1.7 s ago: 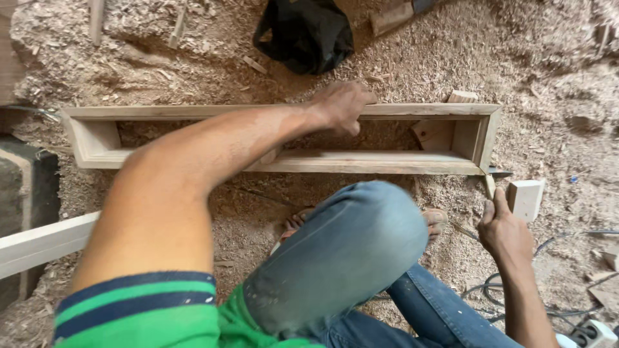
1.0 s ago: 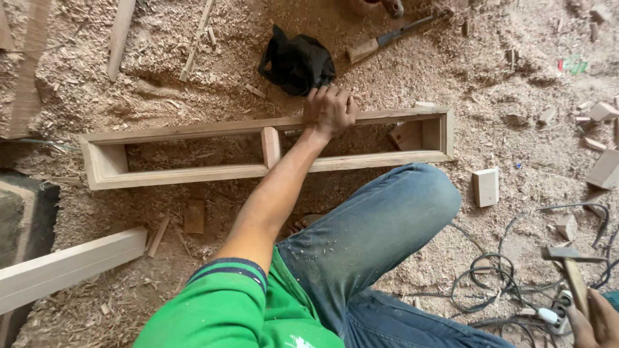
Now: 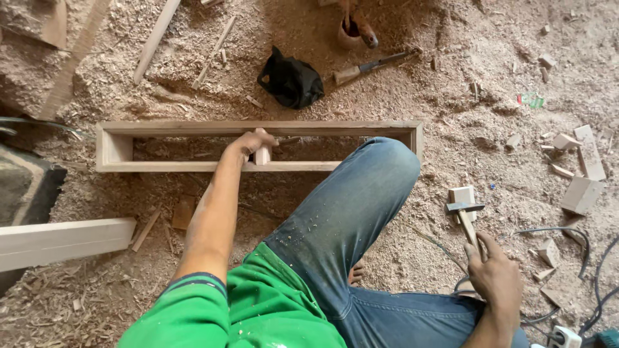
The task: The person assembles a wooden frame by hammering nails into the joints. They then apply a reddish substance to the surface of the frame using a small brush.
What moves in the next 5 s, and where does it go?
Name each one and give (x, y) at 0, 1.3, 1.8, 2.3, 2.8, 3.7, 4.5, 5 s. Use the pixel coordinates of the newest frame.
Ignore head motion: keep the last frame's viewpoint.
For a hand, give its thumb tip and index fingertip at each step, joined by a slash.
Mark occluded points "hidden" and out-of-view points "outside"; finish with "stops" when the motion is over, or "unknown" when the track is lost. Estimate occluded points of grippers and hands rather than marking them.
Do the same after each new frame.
long wooden frame: (261, 147) (485, 129) (504, 166) (544, 194) (549, 212) (540, 209) (551, 197) (566, 199)
wooden-handled hammer: (469, 227) (492, 225) (537, 244) (612, 246) outside (587, 250) outside outside
left hand: (277, 142)/(275, 143) (569, 137)/(616, 130) (587, 151)/outside (600, 161)/outside (523, 237)/(544, 237) (545, 223)/(530, 168) (497, 180)/(514, 176) (505, 172)/(533, 192)
right hand: (468, 246)/(479, 234) (487, 239)/(496, 235) (521, 247)/(505, 253) (546, 238)/(520, 229) (568, 262)/(540, 246) (561, 257)/(535, 239) outside outside

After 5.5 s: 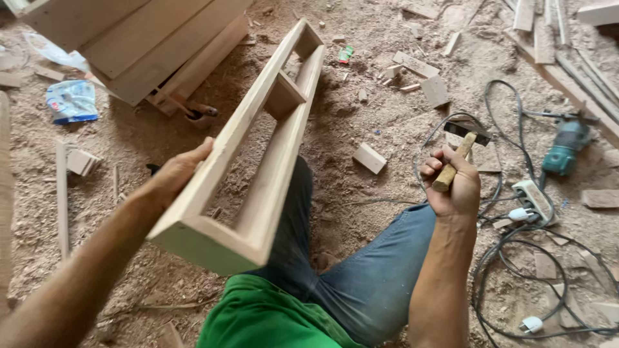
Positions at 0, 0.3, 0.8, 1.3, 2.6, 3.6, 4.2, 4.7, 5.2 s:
long wooden frame: (261, 135) (246, 140) (270, 166) (275, 152) (247, 154) (255, 150) stops
wooden-handled hammer: (458, 157) (430, 150) (408, 144) (310, 138) (260, 149) (263, 146) stops
left hand: (208, 141)/(227, 167) (187, 166)/(198, 183) (224, 224)/(221, 210) (239, 211)/(239, 206) (226, 158)/(222, 167) (201, 168)/(201, 172) (200, 186)/(195, 187) (200, 195)/(198, 194) (187, 179)/(183, 179)
right hand: (449, 146)/(447, 149) (419, 150)/(418, 153) (395, 152)/(394, 155) (315, 150)/(320, 152) (267, 162)/(259, 143) (265, 157)/(261, 137) (276, 162)/(259, 132) (275, 165)/(261, 134) (272, 162)/(263, 137)

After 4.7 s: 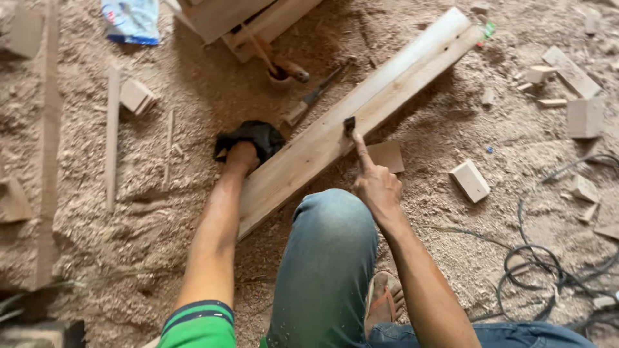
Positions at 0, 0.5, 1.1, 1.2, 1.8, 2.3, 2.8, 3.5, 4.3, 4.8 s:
wooden-handled hammer: (358, 143) (358, 144) (353, 147) (355, 145) (362, 138) (374, 137) (346, 130) (382, 92) (351, 139) (393, 183)
left hand: (252, 160)/(249, 156) (243, 143)/(238, 140) (250, 155)/(246, 151) (246, 153)/(242, 150) (332, 132)/(329, 129) (335, 125)/(333, 123) (334, 127)/(331, 122) (310, 129)/(308, 111) (310, 125)/(309, 112) (327, 151)/(324, 103)
right hand: (365, 175)/(362, 132) (361, 168)/(361, 136) (354, 166)/(357, 137) (355, 164)/(357, 135) (361, 164)/(368, 134) (374, 161)/(386, 133) (354, 146)/(353, 121) (384, 138)/(385, 112) (360, 159)/(366, 164) (386, 198)/(388, 190)

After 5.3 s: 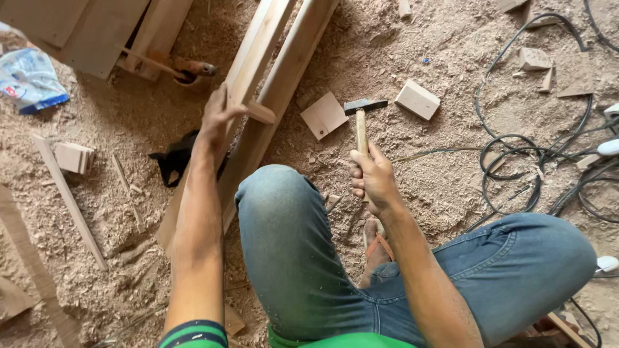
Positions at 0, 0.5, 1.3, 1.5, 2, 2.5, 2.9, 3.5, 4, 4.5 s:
long wooden frame: (247, 111) (256, 114) (254, 125) (240, 131) (249, 125) stops
wooden-handled hammer: (362, 133) (366, 128) (348, 137) (346, 137) (348, 143) (336, 145) (330, 146) (322, 145) (316, 145) (316, 143)
left hand: (242, 113)/(223, 87) (263, 142)/(252, 142) (231, 149)/(225, 130) (240, 159)/(233, 133) (190, 162)/(185, 159) (210, 168)/(200, 164) (190, 166)/(188, 164) (188, 160)/(184, 159) (196, 148)/(194, 146) (255, 89)/(252, 79)
right hand: (352, 154)/(356, 140) (356, 149)/(366, 133) (337, 157)/(341, 146) (336, 157)/(340, 146) (342, 160)/(341, 155) (329, 162)/(330, 158) (326, 165)/(326, 163) (319, 164)/(320, 158) (311, 162)/(314, 161) (312, 163)/(314, 157)

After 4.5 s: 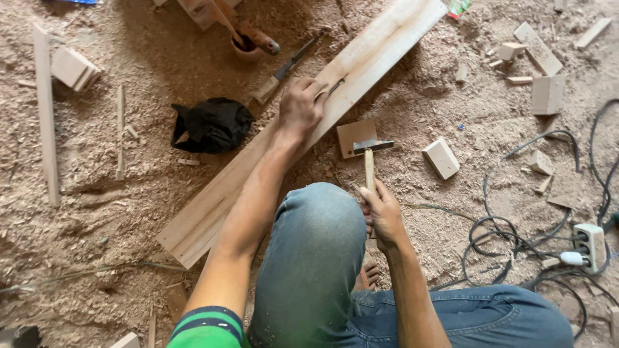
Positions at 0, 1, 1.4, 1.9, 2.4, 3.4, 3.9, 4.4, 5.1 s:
wooden-handled hammer: (369, 171) (396, 180) (388, 177) (361, 145) (305, 131) (367, 116) (319, 135) (306, 117) (343, 161)
left hand: (324, 95)/(324, 84) (321, 99)/(321, 93) (290, 123)/(285, 119) (293, 125)/(289, 122) (291, 126)/(274, 104) (258, 130)/(263, 145) (259, 131)/(263, 149) (260, 127)/(264, 144) (266, 131)/(254, 131)
right hand: (362, 189)/(359, 182) (386, 197)/(386, 186) (380, 196)/(381, 182) (359, 177)/(366, 152) (318, 161)/(316, 131) (360, 167)/(375, 145) (325, 158)/(321, 131) (322, 145)/(312, 117) (346, 183)/(356, 161)

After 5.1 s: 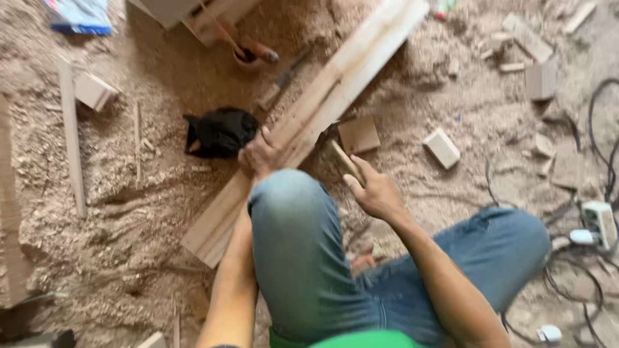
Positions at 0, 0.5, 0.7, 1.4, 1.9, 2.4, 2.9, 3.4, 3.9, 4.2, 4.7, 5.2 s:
long wooden frame: (302, 128) (303, 124) (305, 127) (300, 138) (297, 154) (281, 146) (285, 148) (272, 169) stops
wooden-handled hammer: (342, 157) (350, 227) (349, 230) (350, 229) (360, 214) (317, 169) (317, 169) (317, 169) hidden hidden hidden hidden
small cup of reddish putty: (248, 59) (248, 59) (248, 59) (248, 59) (248, 59) (248, 59) (244, 70) (238, 128) (262, 261) (292, 287) (300, 290) (292, 295)
putty knife with stained blade: (257, 50) (257, 50) (257, 50) (257, 50) (257, 50) (257, 50) (225, 51) (236, 98) (319, 265) (324, 292) (323, 301) (326, 298)
thin wooden stirring stick: (222, 31) (222, 31) (222, 31) (222, 31) (222, 31) (222, 31) (228, 60) (236, 106) (240, 290) (324, 309) (339, 308) (324, 317)
left hand: (270, 135)/(259, 136) (300, 138)/(272, 130) (298, 133)/(277, 133) (303, 133)/(278, 124) (242, 221)/(212, 209) (223, 187)/(222, 186) (233, 188)/(231, 193) (208, 190)/(188, 177) (275, 276)/(239, 267) (298, 316)/(288, 291) (305, 308)/(293, 294) (296, 300)/(263, 304)
right hand: (345, 176)/(354, 155) (373, 236)/(345, 224) (370, 242)/(355, 234) (366, 238)/(368, 232) (357, 232)/(361, 218) (314, 164)/(314, 157) (232, 86)/(232, 47) (229, 149)/(238, 120) (335, 301)/(316, 289) (340, 331)/(335, 307) (330, 324)/(351, 313) (323, 303)/(349, 329)

